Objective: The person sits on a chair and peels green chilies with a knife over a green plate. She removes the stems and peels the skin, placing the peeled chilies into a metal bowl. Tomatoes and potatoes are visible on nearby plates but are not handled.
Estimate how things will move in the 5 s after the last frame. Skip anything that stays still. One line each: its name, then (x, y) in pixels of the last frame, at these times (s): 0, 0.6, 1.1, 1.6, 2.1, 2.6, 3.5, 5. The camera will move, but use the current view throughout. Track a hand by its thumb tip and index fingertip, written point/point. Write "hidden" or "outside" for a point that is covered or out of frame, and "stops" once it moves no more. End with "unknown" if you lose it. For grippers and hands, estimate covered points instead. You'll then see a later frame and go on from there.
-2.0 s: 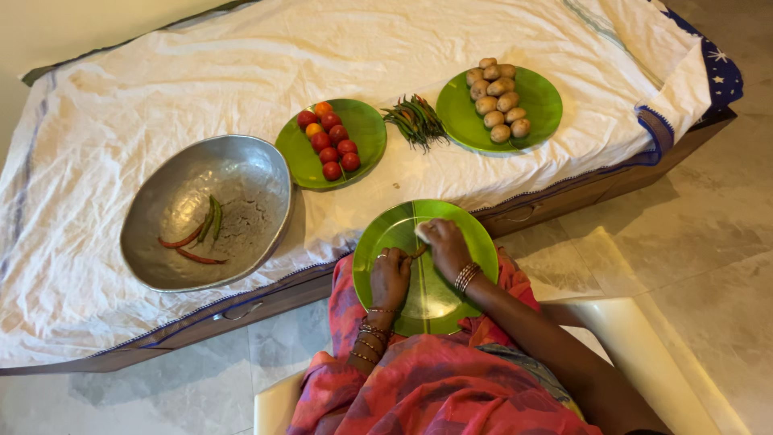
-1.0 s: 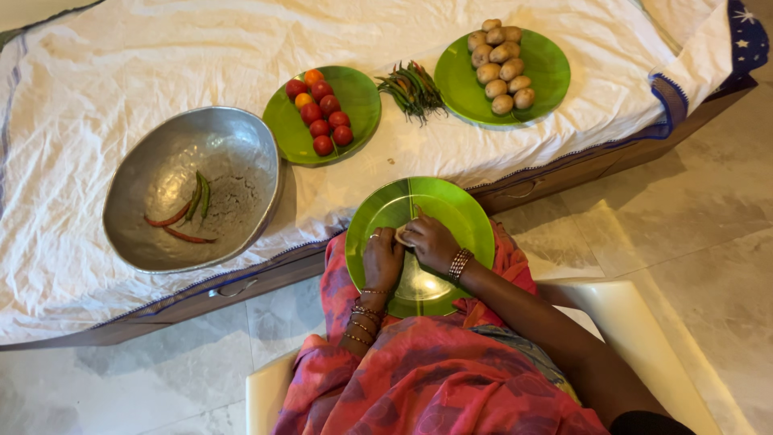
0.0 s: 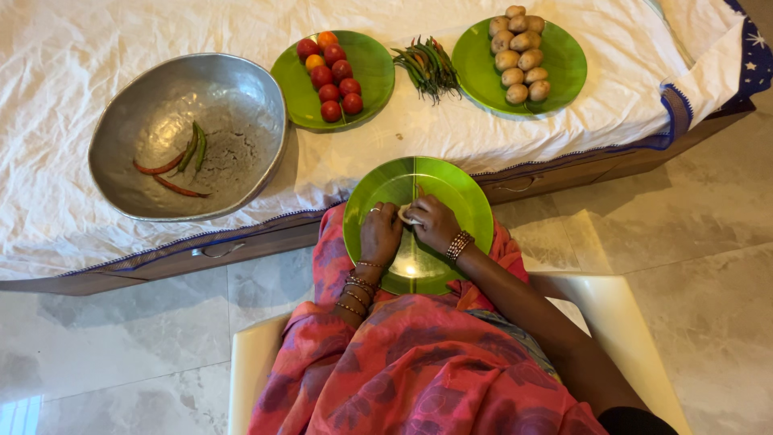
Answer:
small white cloth wad: (407, 214) (417, 199) (413, 203) (413, 209) (422, 196) (406, 220) (411, 207) (430, 194)
right hand: (415, 219)/(409, 216) (421, 207)/(414, 202) (422, 209)/(416, 204) (419, 216)/(416, 213) (427, 204)/(419, 196) (416, 226)/(408, 223) (417, 213)/(409, 209) (430, 197)/(423, 192)

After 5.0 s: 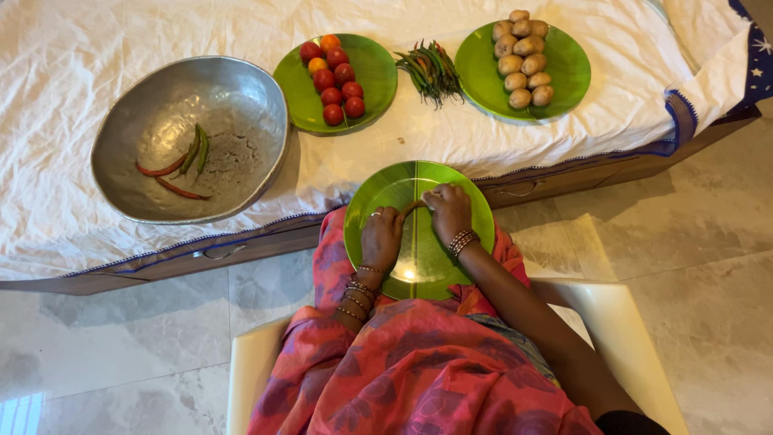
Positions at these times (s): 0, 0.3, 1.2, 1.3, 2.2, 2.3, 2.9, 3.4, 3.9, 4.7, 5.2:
small white cloth wad: (430, 198) (424, 202) (419, 202) (410, 195) (406, 203) (411, 202) (440, 192) (419, 197) (437, 192) (437, 190) (412, 202)
right hand: (430, 202)/(423, 196) (431, 202)/(422, 194) (427, 214)/(417, 200) (409, 229)/(402, 208) (417, 212)/(405, 201) (409, 224)/(398, 208) (447, 199)/(439, 188) (411, 218)/(402, 204) (442, 200)/(436, 187) (429, 206)/(419, 196) (404, 224)/(398, 207)

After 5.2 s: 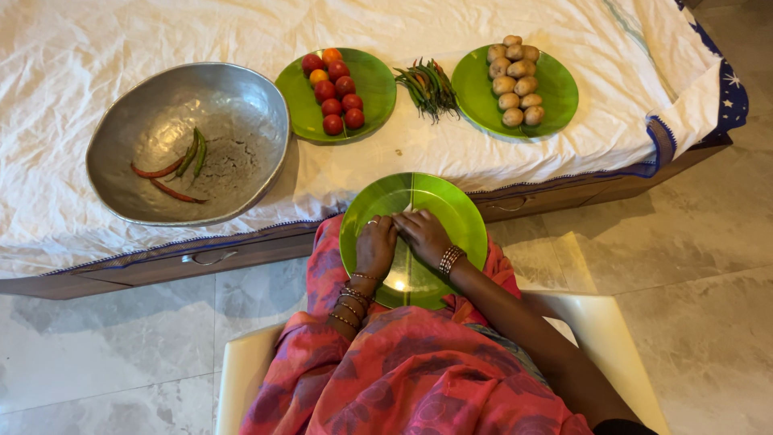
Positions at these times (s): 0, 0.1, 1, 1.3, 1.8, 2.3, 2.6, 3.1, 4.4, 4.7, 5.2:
reddish curved chili: hidden hidden hidden hidden hidden (395, 230) (384, 214) hidden hidden hidden (400, 222)
small white cloth wad: (409, 211) (413, 209) (409, 213) (416, 210) (414, 216) (420, 227) (424, 233) hidden hidden hidden (415, 225)
left hand: (396, 227)/(391, 224) (397, 226)/(392, 225) (396, 231)/(391, 230) (398, 231)/(392, 232) (399, 236)/(394, 235) (386, 230)/(381, 229) (371, 225)/(365, 225) (405, 240)/(403, 236) (404, 233)/(400, 233) (402, 230)/(398, 229) (391, 222)/(388, 225)
right hand: (400, 233)/(395, 216) (403, 230)/(397, 216) (402, 235)/(396, 218) (407, 229)/(401, 217) (404, 239)/(398, 224) (409, 236)/(407, 220) (420, 230)/(419, 217) (414, 239)/(407, 222) (418, 237)/(408, 221) stops

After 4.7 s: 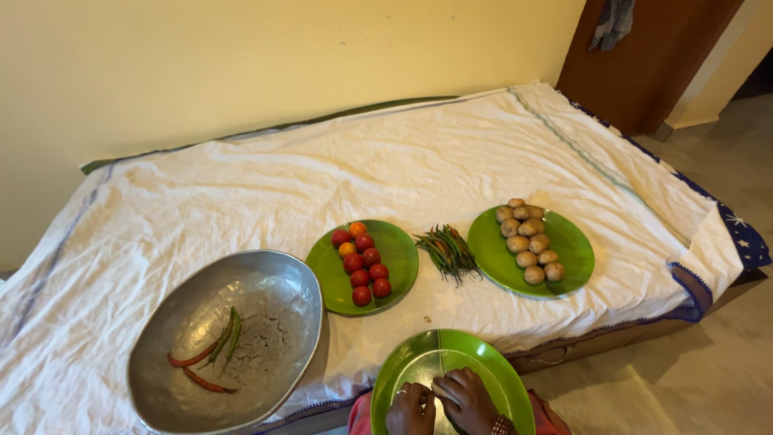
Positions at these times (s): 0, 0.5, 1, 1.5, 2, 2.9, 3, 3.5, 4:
small white cloth wad: hidden (445, 388) (460, 385) (455, 390) (449, 395) (447, 387) (453, 388) (436, 382) (438, 376)
right hand: (444, 397)/(436, 380) (451, 400)/(442, 382) (459, 382)/(461, 363) (450, 405)/(435, 390) (462, 409)/(447, 399) (452, 389)/(448, 393) (456, 391)/(453, 395) (442, 390)/(435, 383) (443, 388)/(442, 379)

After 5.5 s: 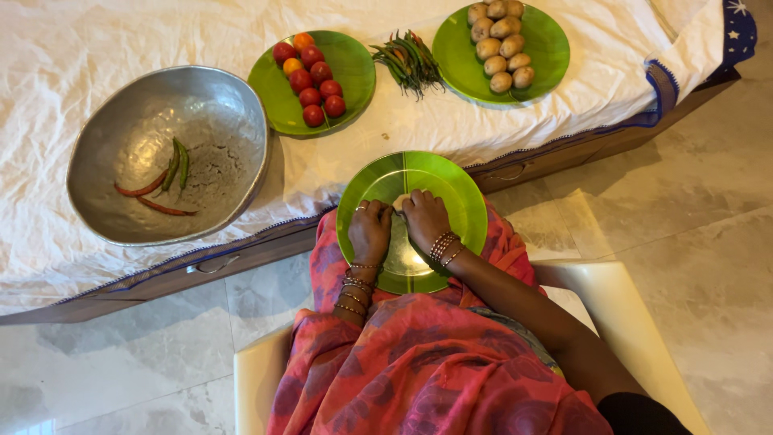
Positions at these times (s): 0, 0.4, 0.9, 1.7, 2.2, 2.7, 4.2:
small white cloth wad: (401, 203) (410, 207) (423, 219) (404, 203) (418, 209) (437, 222) (417, 221)
right hand: (405, 214)/(408, 209) (416, 217)/(418, 212) (423, 224)/(430, 220) (409, 211)/(411, 210) (422, 217)/(423, 216) (435, 226)/(440, 224) (416, 226)/(425, 225)

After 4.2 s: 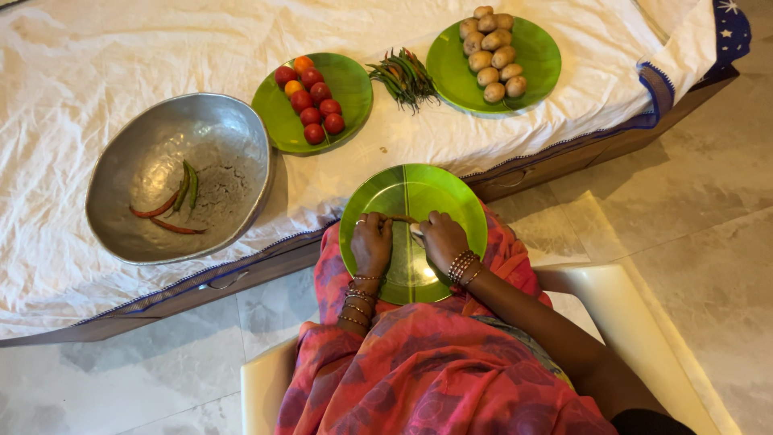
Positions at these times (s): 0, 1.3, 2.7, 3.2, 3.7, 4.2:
reddish curved chili: (401, 219) (407, 209) hidden (399, 208) (379, 203) (361, 195)
small white cloth wad: (417, 231) (413, 187) hidden (412, 192) (446, 194) (437, 169)
empty green plate: (413, 233) (413, 233) (413, 233) (413, 233) (427, 239) (415, 217)
left hand: (391, 220)/(384, 219) (400, 221)/(397, 219) (395, 220)/(393, 218) (385, 212)/(384, 212) (368, 217)/(366, 214) (357, 209)/(352, 205)
right hand: (416, 236)/(425, 234) (419, 192)/(411, 180) (415, 224)/(400, 210) (421, 200)/(409, 190) (450, 199)/(448, 191) (446, 170)/(441, 164)

